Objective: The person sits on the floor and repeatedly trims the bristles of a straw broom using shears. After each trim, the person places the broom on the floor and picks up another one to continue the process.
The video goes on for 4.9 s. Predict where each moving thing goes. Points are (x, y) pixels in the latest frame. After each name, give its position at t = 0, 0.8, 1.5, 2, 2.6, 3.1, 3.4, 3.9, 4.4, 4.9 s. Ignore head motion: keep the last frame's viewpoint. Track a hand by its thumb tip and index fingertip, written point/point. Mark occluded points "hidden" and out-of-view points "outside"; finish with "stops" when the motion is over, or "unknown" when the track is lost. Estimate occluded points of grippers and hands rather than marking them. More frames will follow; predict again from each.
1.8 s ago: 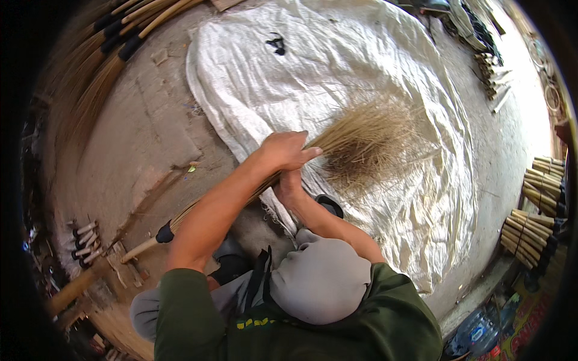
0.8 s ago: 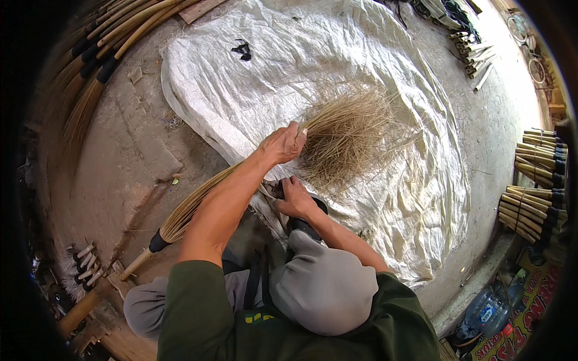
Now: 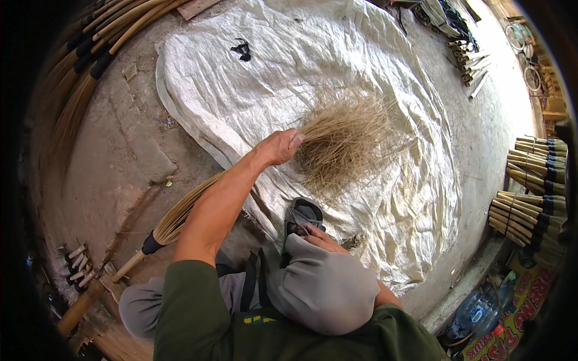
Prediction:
dark metal shears: (300, 226) (318, 165) (316, 167) (316, 165) (320, 167) (318, 167) (319, 167) (316, 164) stops
left hand: (303, 136)/(294, 140) (305, 140)/(295, 143) (301, 139)/(296, 142) (305, 143)/(303, 142) (305, 142)/(304, 145) (307, 147)/(304, 150) (306, 142)/(302, 150) (306, 146)/(302, 151) (306, 142)/(305, 147) (309, 147)/(311, 149)
right hand: (304, 237)/(301, 223) (310, 167)/(320, 175) stops

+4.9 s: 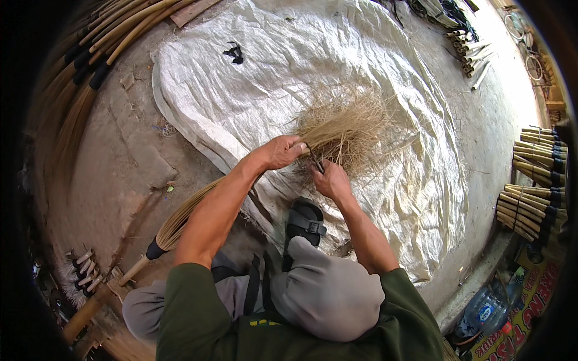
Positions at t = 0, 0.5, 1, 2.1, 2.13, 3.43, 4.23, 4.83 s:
straw broom with black binding and wooden handle: (179, 221) (179, 222) (180, 223) (180, 227) (179, 227) (181, 233) (181, 234) (194, 210)
dark metal shears: (316, 162) (316, 165) (318, 165) (320, 165) (320, 166) (326, 169) (331, 177) (301, 189)
left hand: (306, 147)/(309, 149) (306, 148)/(305, 155) (308, 147)/(305, 158) (311, 152)/(303, 164) (311, 152)/(302, 163) (315, 159)/(309, 178) (318, 156)/(314, 177) (276, 165)/(263, 112)
right hand: (308, 166)/(319, 172) (307, 168)/(320, 174) (310, 169)/(320, 174) (311, 170)/(322, 173) (312, 169)/(322, 173) (317, 176)/(325, 174) (319, 184)/(325, 185) (255, 186)/(233, 170)

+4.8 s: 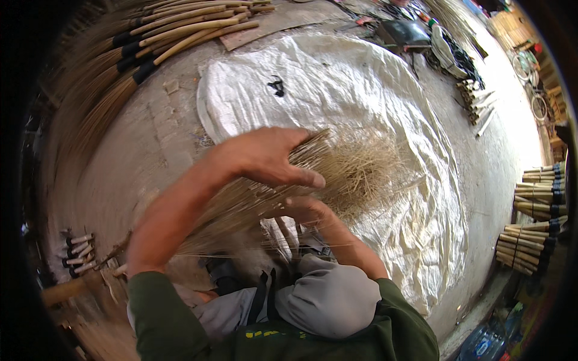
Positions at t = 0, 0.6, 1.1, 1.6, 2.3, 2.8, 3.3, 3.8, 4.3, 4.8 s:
straw broom with black binding and wooden handle: (226, 212) (202, 200) (91, 102) (82, 165) (65, 227) (68, 250) stops
straw broom with black binding and wooden handle: (129, 85) (129, 85) (129, 85) (129, 85) (129, 85) (129, 85) (129, 85) (133, 111) (75, 58) (180, 13)
dark metal shears: (324, 211) (299, 214) stops
left hand: (316, 178)/(306, 138) (148, 257)/(135, 245) (108, 148)/(112, 157) (107, 195)/(113, 196) (131, 221)/(126, 225) (130, 225)/(124, 226) (123, 231)/(122, 234) (123, 231)/(121, 235) (124, 228)/(121, 234) (106, 104)/(109, 91)
right hand: (288, 199)/(267, 186) (274, 142)/(258, 146) (191, 206)/(184, 178) (179, 214)/(188, 208) (105, 231)/(110, 223) (103, 202)/(100, 197) (140, 93)/(134, 73) (152, 98)/(141, 84) (87, 66)/(88, 38) (182, 22)/(199, 11)

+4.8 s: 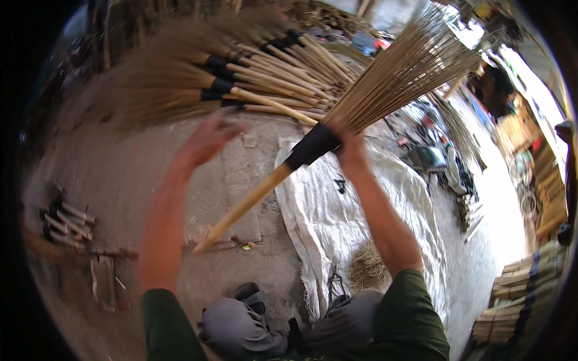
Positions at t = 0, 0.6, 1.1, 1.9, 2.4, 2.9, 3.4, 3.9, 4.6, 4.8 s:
straw broom with black binding and wooden handle: (350, 117) (355, 227) (333, 241) (235, 273) (226, 280) (262, 285) (260, 282) stops
dark metal shears: (335, 282) (335, 282) (335, 282) (335, 282) (335, 282) (335, 282) (334, 283) (363, 311) (365, 281) (366, 278)
left hand: (237, 132)/(226, 115) (389, 204)/(370, 181) (358, 235)/(356, 222) (286, 273)/(288, 263) (287, 290)/(285, 276) (365, 263)/(353, 258) (360, 259)/(348, 258) (358, 255)/(347, 257) stops
right hand: (341, 120)/(343, 113) (360, 217)/(358, 207) (344, 255)/(332, 244) (343, 239)/(338, 245) (330, 251)/(320, 256) (334, 260)/(322, 258) (333, 290)/(341, 281) (364, 318)/(363, 310) (360, 280)/(364, 288) (360, 276)/(362, 284)

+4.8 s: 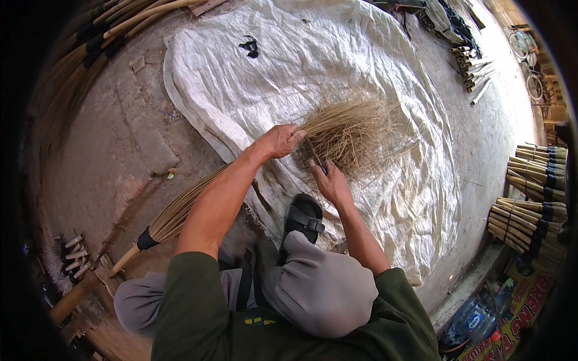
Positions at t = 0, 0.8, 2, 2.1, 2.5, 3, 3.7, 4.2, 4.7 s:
left hand: (304, 134)/(292, 138) (305, 135)/(298, 141) (307, 138)/(303, 144) (307, 140)/(306, 144) (300, 136)/(292, 132) (304, 142)/(300, 138) (305, 143)/(304, 145) (309, 149)/(306, 151) (306, 141)/(302, 149)
right hand: (312, 165)/(324, 173) (312, 164)/(324, 170) (310, 166)/(323, 171) (311, 166)/(323, 170) (313, 169)/(324, 174) (312, 167)/(324, 170) (309, 168)/(324, 170) (314, 177)/(326, 174) (312, 173)/(322, 177)

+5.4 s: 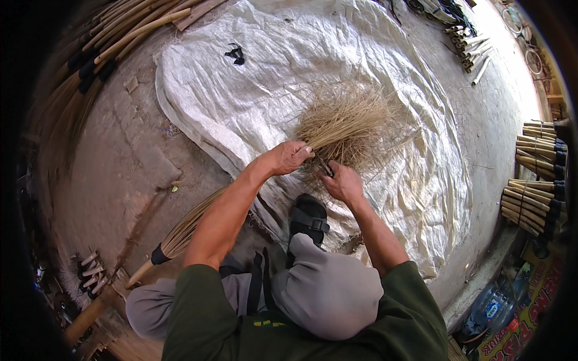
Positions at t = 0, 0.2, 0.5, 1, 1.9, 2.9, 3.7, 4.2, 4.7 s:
straw broom with black binding and wooden handle: (182, 232) (183, 231) (184, 231) (184, 230) (183, 233) (184, 238) (182, 218) (167, 209) (46, 151)
dark metal shears: (325, 167) (325, 167) (324, 167) (324, 167) (325, 167) (329, 164) hidden hidden (233, 191)
left hand: (309, 149)/(305, 158) (308, 145)/(305, 155) (310, 147)/(308, 157) (308, 145)/(304, 156) (312, 148)/(306, 161) (317, 156)/(312, 165) (172, 159)/(178, 90) (148, 262)/(136, 254) (79, 175)/(87, 182)
right hand: (317, 171)/(330, 175) (317, 172)/(329, 177) (316, 171)/(329, 176) (317, 173)/(329, 177) (317, 172)/(328, 176) (322, 170)/(330, 171) (244, 179)/(228, 164) (222, 119)/(206, 119) (168, 207)/(167, 181)

